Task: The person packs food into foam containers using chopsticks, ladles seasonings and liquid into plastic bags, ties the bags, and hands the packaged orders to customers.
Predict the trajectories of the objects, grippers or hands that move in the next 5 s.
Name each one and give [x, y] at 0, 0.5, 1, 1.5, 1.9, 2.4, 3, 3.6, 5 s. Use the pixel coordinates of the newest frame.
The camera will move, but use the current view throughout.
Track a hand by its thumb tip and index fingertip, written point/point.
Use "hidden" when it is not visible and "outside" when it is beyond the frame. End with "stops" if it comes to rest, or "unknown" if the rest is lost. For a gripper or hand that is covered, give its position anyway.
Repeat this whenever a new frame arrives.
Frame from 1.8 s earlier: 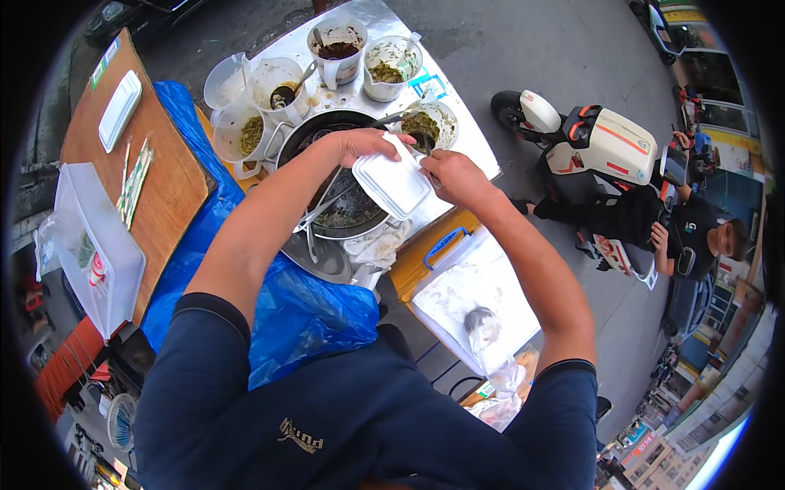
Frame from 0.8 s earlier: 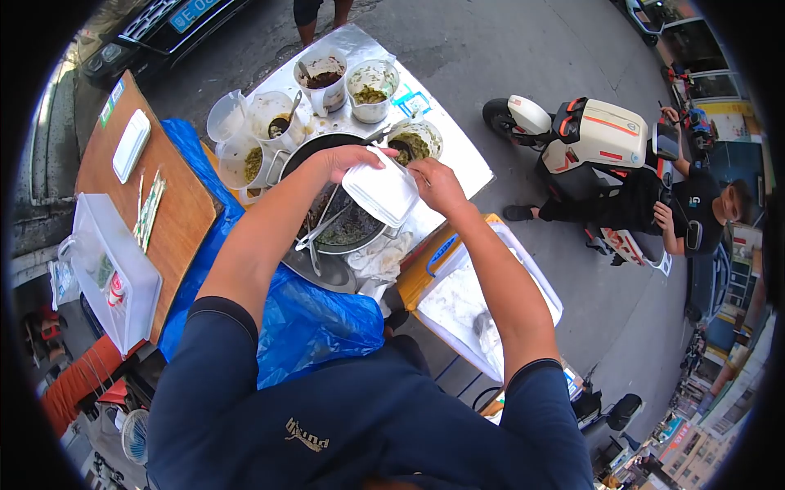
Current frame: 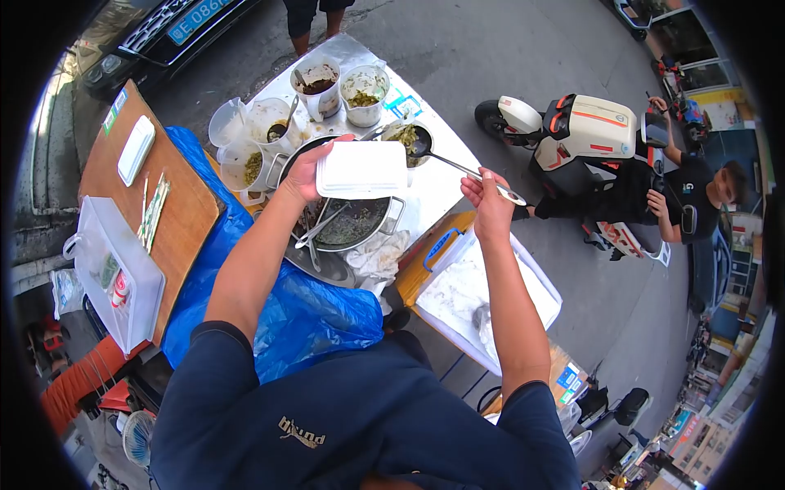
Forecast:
white foam clamshell container: [362, 169] [361, 144] [359, 147] [358, 151] [386, 242] [462, 314] [489, 374] [503, 353] [519, 330]
long metal ladle with black bowl: [460, 168] [469, 178] [438, 175] [447, 161] [435, 146] stops
translucent carrier bag with sauce pouch: [486, 325] [486, 325] [486, 325] [486, 325] [486, 325] [486, 325] [486, 325] [501, 320] [526, 341]
left hand: [335, 140]/[359, 136] [305, 123]/[358, 124] unknown
right hand: [492, 170]/[484, 168] [513, 202]/[502, 194] [446, 246]/[434, 234] [470, 173]/[468, 169] [413, 230]/[417, 217] [477, 323]/[478, 305] [500, 378]/[498, 368] [515, 362]/[508, 354] [566, 351]/[560, 353]

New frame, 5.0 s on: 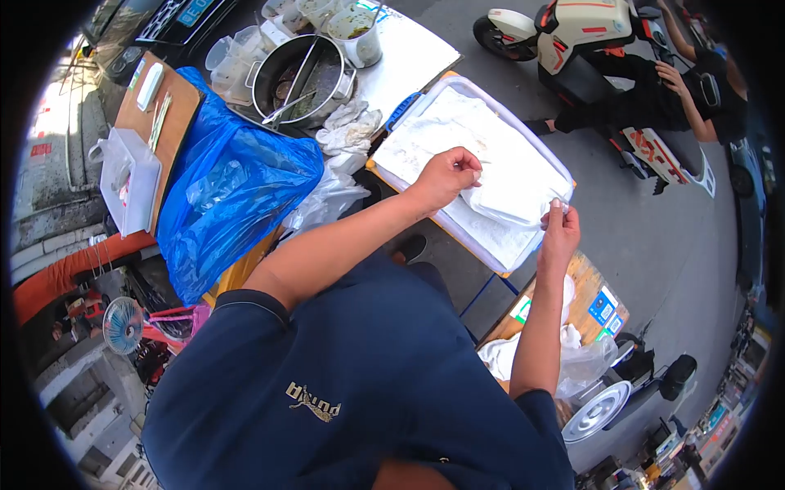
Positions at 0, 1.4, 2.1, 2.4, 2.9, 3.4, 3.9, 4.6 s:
metal soup ladle: [288, 108] [288, 108] [288, 108] [288, 108] [288, 108] [287, 107] [301, 64] [333, 93]
small clear plastic sauce bag: hidden [179, 190] [258, 208] [302, 229] [352, 162] [344, 155] [336, 138] [335, 130]
translucent carrier bag with sauce pouch: [507, 196] [491, 188] stops
left hand: [483, 174]/[483, 168] [175, 207]/[178, 203] [229, 204]/[232, 205] [285, 178]/[287, 179] [306, 150]/[317, 147] [324, 144]/[329, 143] [323, 128]/[329, 126] [316, 127]/[315, 120]
right hand: [560, 199]/[554, 205] [186, 206]/[192, 205] [279, 206]/[287, 214] [334, 213]/[359, 188] [397, 155]/[399, 156] [287, 107]/[282, 101] [291, 74]/[292, 69] [333, 79]/[333, 82]

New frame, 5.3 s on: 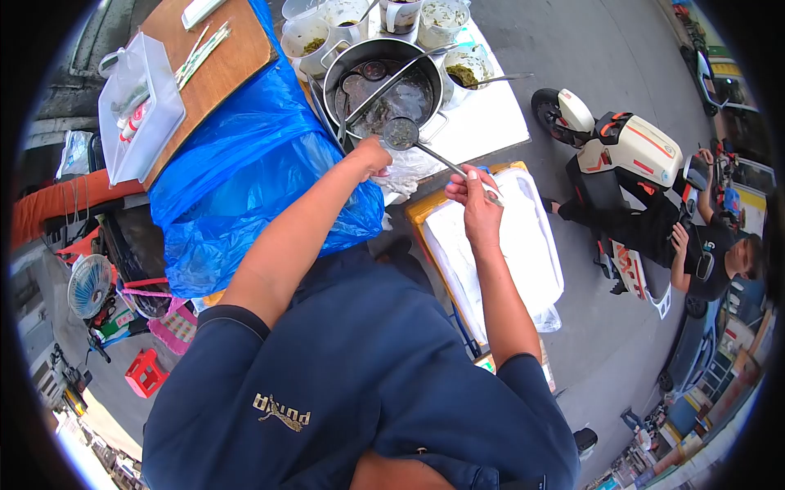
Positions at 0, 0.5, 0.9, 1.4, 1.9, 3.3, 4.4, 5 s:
metal soup ladle: [439, 158] [429, 177] [404, 126] [418, 136] [432, 172] [425, 120] stops
small clear plastic sauce bag: [397, 175] [397, 181] [395, 172] [397, 175] [397, 184] [400, 181] [443, 371] [465, 412]
left hand: [392, 160]/[383, 137] [391, 166]/[383, 135] [384, 168]/[378, 133] [391, 168]/[379, 137] [386, 166]/[376, 133] [380, 170]/[392, 144] [432, 387]/[466, 353] [469, 398]/[468, 391]
right hand: [474, 174]/[464, 169] [457, 195]/[452, 188] [418, 140]/[416, 136] [449, 138]/[440, 137] [461, 184]/[452, 179] [415, 187]/[420, 188] [447, 382]/[452, 382] [489, 431]/[495, 437]

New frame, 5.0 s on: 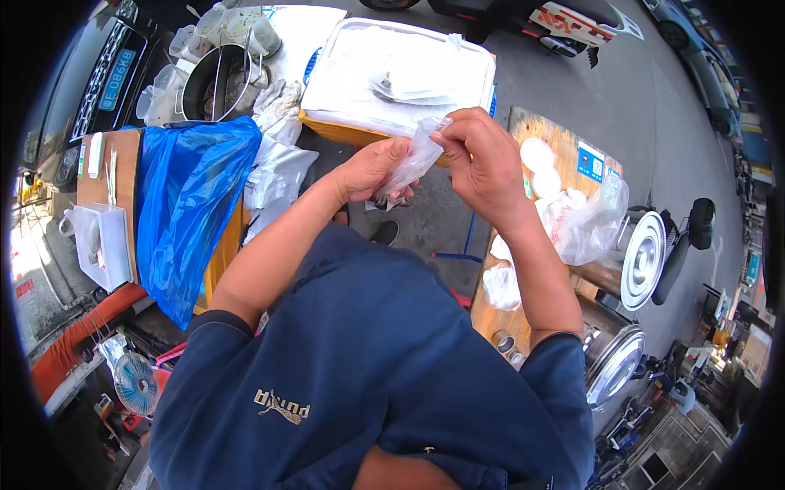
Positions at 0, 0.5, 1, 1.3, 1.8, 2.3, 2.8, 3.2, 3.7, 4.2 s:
small clear plastic sauce bag: [413, 162] [415, 183] [392, 160] [389, 181] [402, 183] [393, 172] [374, 148] [386, 84] [378, 62] hidden
translucent carrier bag with sauce pouch: [416, 80] [416, 80] [416, 80] [416, 80] [416, 80] [416, 80] [416, 80] [408, 87] [400, 85] [427, 82]
left hand: [421, 155]/[428, 160] [427, 189]/[434, 165] [387, 166]/[383, 163] [392, 178]/[398, 183] [407, 190]/[410, 199] [390, 170]/[391, 169] [378, 137]/[384, 133] [378, 61]/[368, 51] [367, 59]/[369, 54] [214, 79]/[213, 75]
right hand: [445, 136]/[454, 130] [436, 126]/[434, 122] [410, 157]/[411, 159] [398, 198]/[399, 199] [408, 194]/[409, 196] [398, 182]/[399, 173] [376, 155]/[378, 146] [393, 82]/[395, 78] [396, 56]/[398, 43] [449, 49]/[452, 50]

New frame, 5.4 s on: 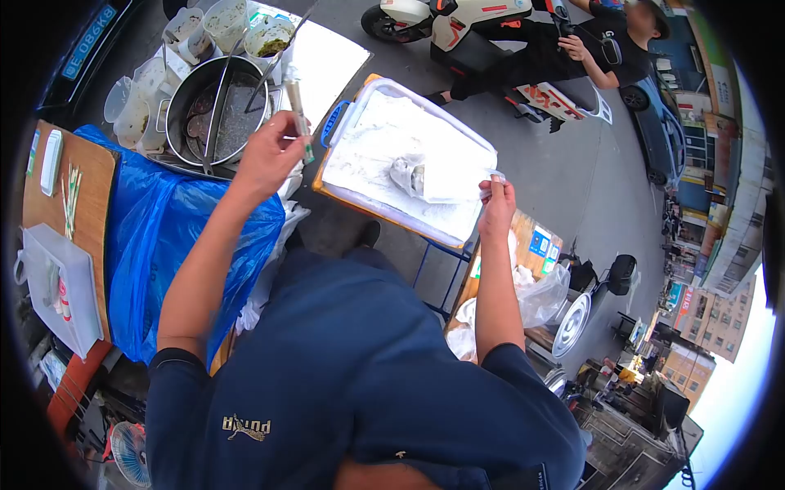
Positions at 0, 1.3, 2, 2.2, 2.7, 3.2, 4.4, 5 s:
white foam clamshell container: [449, 179] hidden [521, 170] [509, 174] [459, 184] [452, 185] [460, 185] [460, 185]
translucent carrier bag with sauce pouch: [442, 178] [464, 182] [520, 168] [506, 172] [452, 183] [445, 182] [455, 183] [455, 183]
paper-wrapped chopsticks: [298, 116] hidden [521, 168] [504, 165] [454, 177] stops
translucent plastic carrier bag: hidden hidden hidden hidden hidden [287, 260] [356, 258] [382, 261]
left hand: [308, 137]/[309, 127] [497, 198]/[514, 172] [419, 206]/[418, 199] [370, 229]/[367, 223] [289, 244]/[293, 240] [292, 262]/[288, 260] [337, 264]/[322, 258] [351, 244]/[349, 244]
right hand: [499, 175]/[497, 176] [495, 181]/[490, 174] [548, 166]/[549, 157] [535, 163]/[535, 155] [485, 170]/[487, 162] [465, 171]/[478, 161] [371, 263]/[373, 264] [410, 270]/[419, 275]

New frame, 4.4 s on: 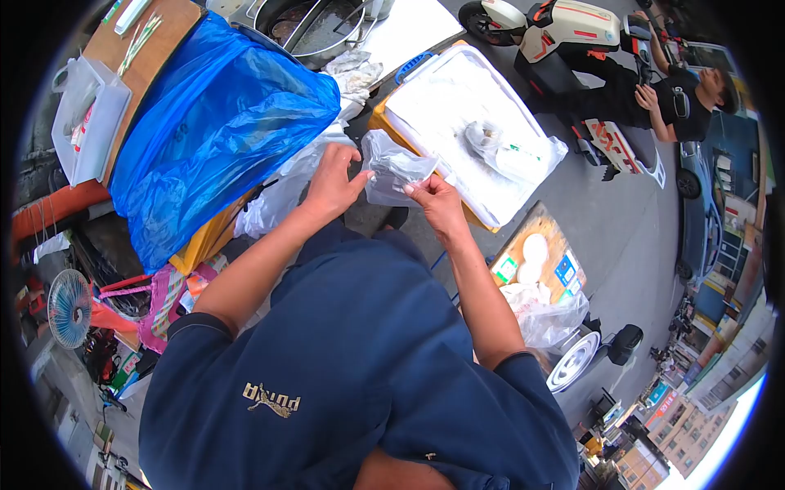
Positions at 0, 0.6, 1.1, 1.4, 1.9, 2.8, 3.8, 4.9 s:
white foam clamshell container: [515, 157] [515, 157] [515, 157] [515, 157] [515, 157] [543, 129] [470, 111] hidden
translucent carrier bag with sauce pouch: [512, 152] [512, 152] [512, 152] [512, 152] [505, 149] [540, 126] [463, 112] hidden
paper-wrapped chopsticks: [510, 147] [510, 147] [510, 147] [510, 147] [510, 147] [547, 129] [466, 104] hidden
translucent plastic carrier bag: [396, 170] [419, 192] [449, 203] [463, 200] [436, 165] [448, 119] [454, 118] [497, 138]
left hand: [374, 168]/[362, 157] [398, 150]/[396, 149] [437, 173]/[443, 162] [435, 167]/[437, 164] [413, 131]/[414, 130] [432, 87]/[432, 87] [437, 87]/[446, 85] [507, 106]/[486, 105]
right hand: [410, 183]/[411, 186] [441, 221]/[448, 233] [482, 201]/[478, 193] [506, 209]/[507, 200] [545, 138]/[563, 131] [587, 124]/[584, 116] [500, 101]/[492, 96] [482, 126]/[485, 116]

